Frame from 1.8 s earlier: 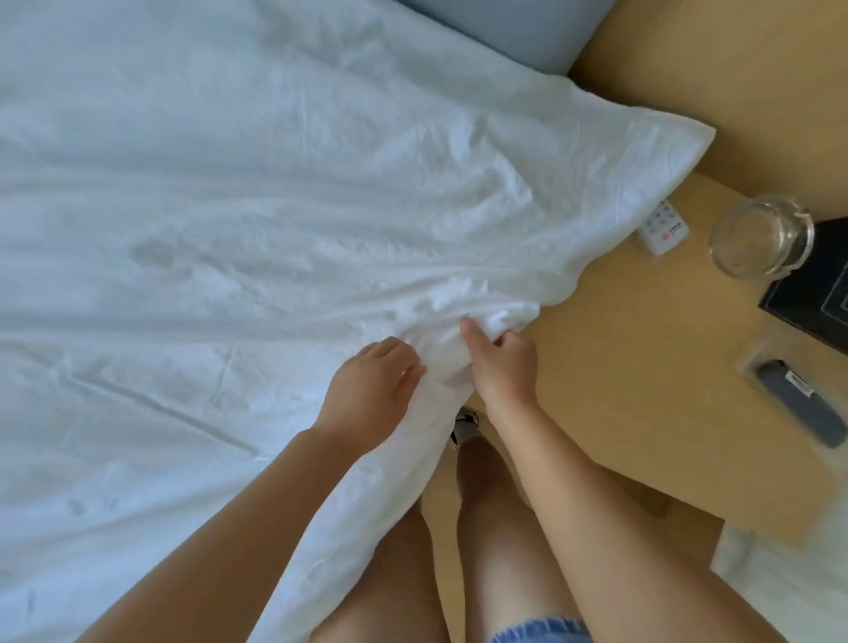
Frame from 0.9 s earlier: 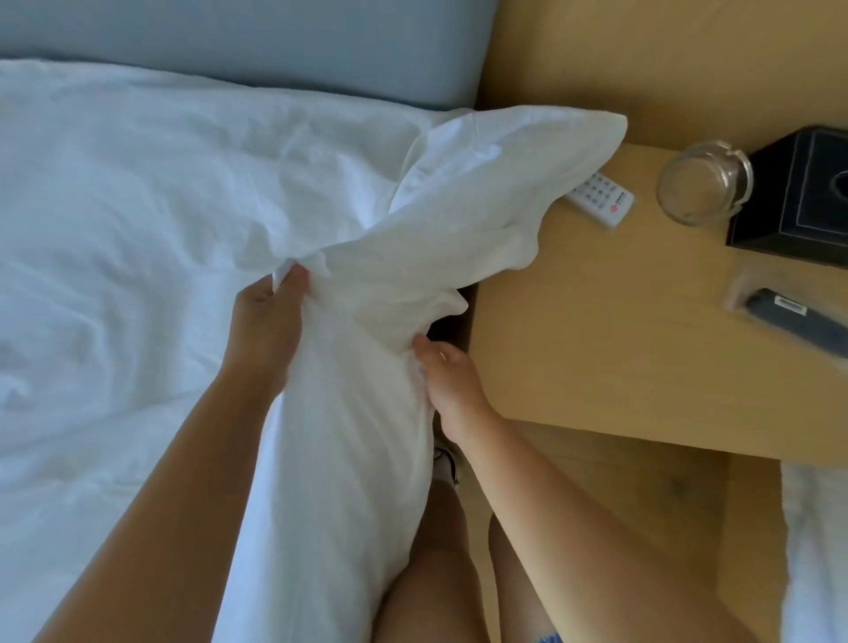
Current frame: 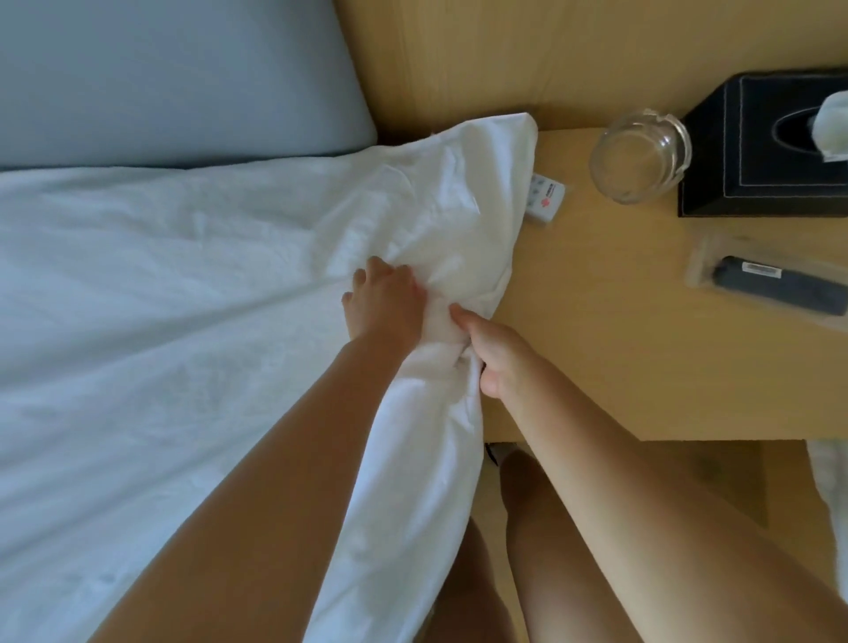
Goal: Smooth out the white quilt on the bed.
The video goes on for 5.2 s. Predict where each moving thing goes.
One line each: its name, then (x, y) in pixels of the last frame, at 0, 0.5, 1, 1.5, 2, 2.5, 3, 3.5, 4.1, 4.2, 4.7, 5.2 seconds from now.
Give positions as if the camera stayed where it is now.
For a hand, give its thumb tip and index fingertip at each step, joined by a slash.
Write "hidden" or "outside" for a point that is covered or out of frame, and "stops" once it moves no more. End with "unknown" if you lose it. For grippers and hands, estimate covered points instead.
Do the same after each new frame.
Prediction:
white quilt: (219, 345) (232, 321) (173, 320) (209, 387) (260, 377) (190, 329) (235, 414) (244, 552) outside outside (191, 641) outside
left hand: (420, 283)/(405, 279) (372, 201)/(359, 211) (297, 177)/(308, 203) (343, 377)/(321, 344) (301, 234)/(278, 226) (362, 226)/(332, 186) (428, 513)/(352, 479) (426, 609)/(381, 585) (343, 636)/(348, 619) (348, 628)/(353, 620) outside outside
right hand: (444, 305)/(439, 325) (571, 328)/(569, 322) (403, 351)/(424, 362) (483, 445)/(475, 432) (412, 287)/(415, 290) (418, 277)/(439, 287) (445, 297)/(455, 307) (388, 502)/(393, 475) (403, 593)/(402, 587) (417, 598)/(418, 581) (373, 632)/outside outside

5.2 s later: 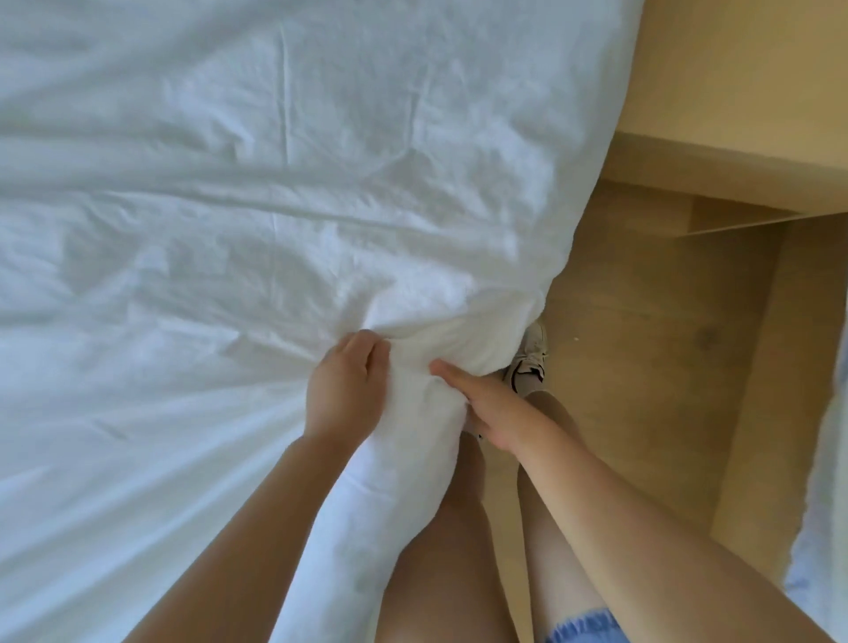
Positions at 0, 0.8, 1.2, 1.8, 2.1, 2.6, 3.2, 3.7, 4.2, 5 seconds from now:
white quilt: (258, 259) (294, 201) (333, 51) outside outside outside (275, 73) (260, 218) (221, 405) (183, 575)
left hand: (377, 341)/(387, 361) (438, 284)/(431, 256) (501, 120)/(538, 62) (475, 91)/(479, 72) outside (485, 9)/outside (448, 247)/(458, 220) (448, 322)/(440, 271) (408, 511)/(381, 453) (338, 608)/outside
right hand: (428, 364)/(421, 355) (469, 353)/(489, 370) (572, 37)/(614, 38) outside outside (453, 115)/(459, 132) (469, 187)/(471, 182) (451, 281)/(438, 300) (412, 431)/(379, 443) (404, 497)/(361, 499)

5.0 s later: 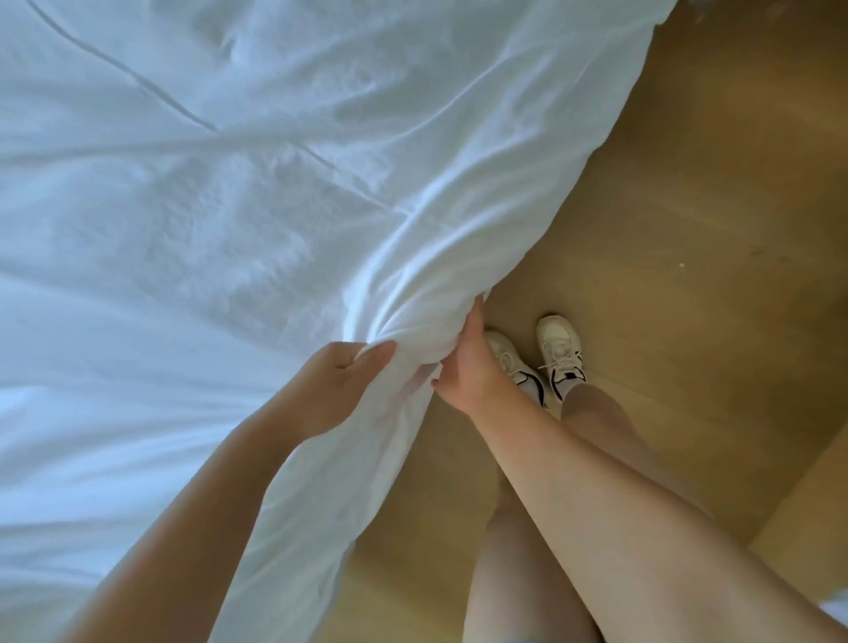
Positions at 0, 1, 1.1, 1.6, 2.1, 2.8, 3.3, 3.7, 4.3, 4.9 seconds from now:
white quilt: (252, 252) (275, 237) (287, 242) (266, 199) (265, 162) (288, 142) (211, 152) (300, 225) (327, 230) (393, 128)
left hand: (389, 342)/(354, 380) (462, 323)/(433, 323) (472, 364)/(468, 320) (486, 314)/(472, 356) (470, 171)/(469, 208) (488, 183)/(504, 206) (443, 183)/(434, 190) (451, 339)/(440, 261) (421, 238)/(400, 268) (580, 110)/(534, 135)
right hand: (476, 283)/(426, 289) (508, 353)/(496, 387) (537, 358)/(523, 398) (482, 324)/(478, 382) (517, 299)/(505, 313) (461, 322)/(455, 311) (318, 251)/(345, 243) (527, 410)/(525, 399) (542, 274)/(547, 290) (609, 172)/(587, 173)

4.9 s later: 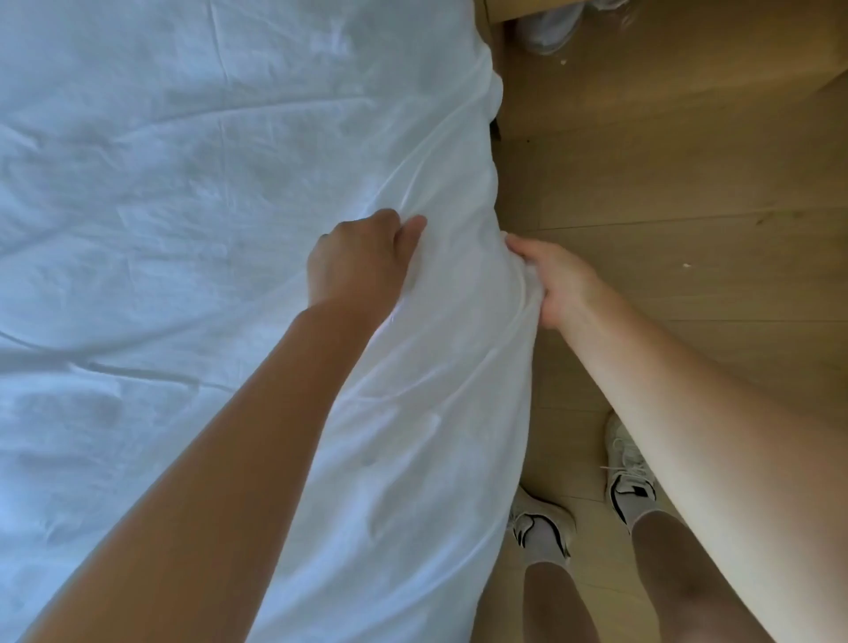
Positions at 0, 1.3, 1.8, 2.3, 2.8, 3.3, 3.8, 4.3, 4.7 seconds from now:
white quilt: (245, 305) (196, 231) (283, 287) (251, 380) (225, 535) outside outside outside outside
left hand: (414, 211)/(380, 252) (337, 59)/(303, 135) (436, 319)/(429, 253) (405, 496)/(373, 437) outside/(355, 625) outside outside outside outside
right hand: (499, 240)/(481, 248) (415, 244)/(418, 262) (469, 289)/(466, 295) (459, 340)/(453, 356) (458, 481)/(467, 476) (424, 628)/(448, 621) outside outside outside

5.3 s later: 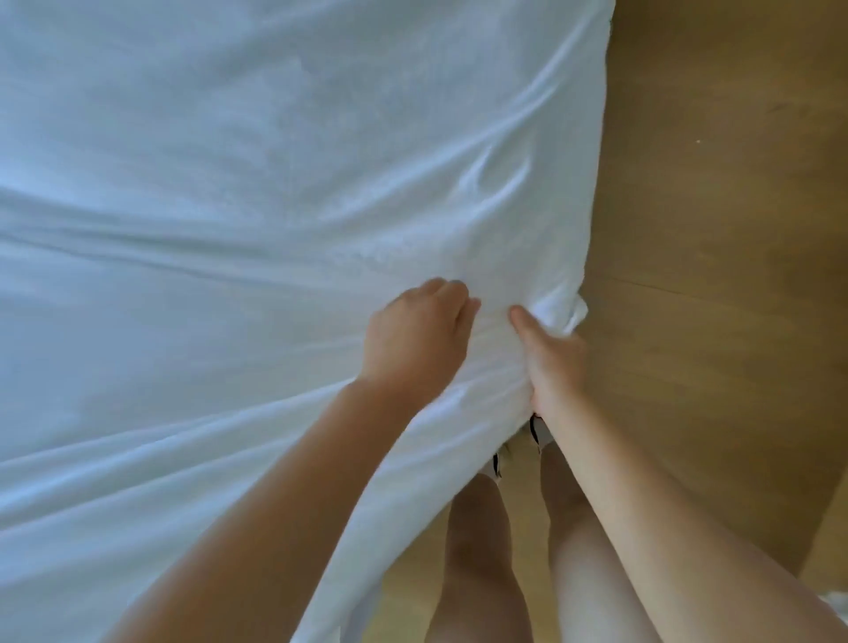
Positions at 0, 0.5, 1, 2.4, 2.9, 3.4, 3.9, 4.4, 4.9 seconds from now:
white quilt: (272, 272) (228, 349) (181, 434) (120, 533) (201, 539) (212, 548) (202, 588) (206, 567) (238, 372)
left hand: (464, 286)/(451, 311) (363, 410)/(353, 388) (323, 558)/(303, 507) (251, 548)/(238, 513) (331, 599)/(328, 585) (342, 639)/(325, 638) (333, 638)/(319, 616) (340, 551)/(343, 514) (383, 443)/(387, 383)
right hand: (502, 298)/(515, 304) (387, 397)/(386, 390) (371, 497)/(365, 488) (273, 590)/(274, 577) (396, 594)/(411, 585) (388, 632)/outside (416, 560)/(424, 571) (370, 481)/(405, 439) (436, 371)/(447, 353)

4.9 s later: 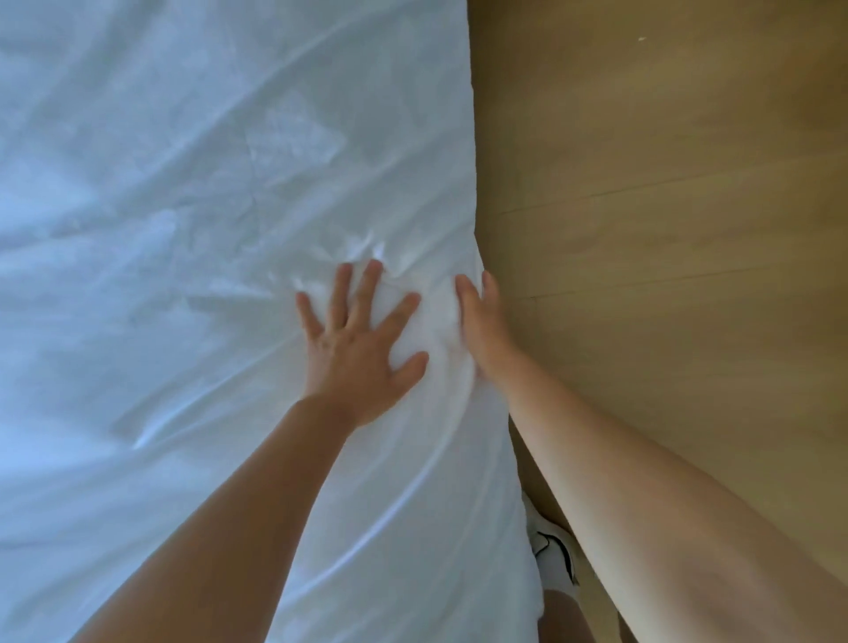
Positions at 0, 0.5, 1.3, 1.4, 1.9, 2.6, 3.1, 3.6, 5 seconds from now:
white quilt: (238, 312) (251, 377) outside outside outside outside outside outside outside
left hand: (426, 353)/(410, 295) (413, 369)/(395, 316) outside outside outside outside outside outside outside
right hand: (461, 275)/(470, 273) (470, 357)/(476, 380) outside outside outside outside outside outside outside

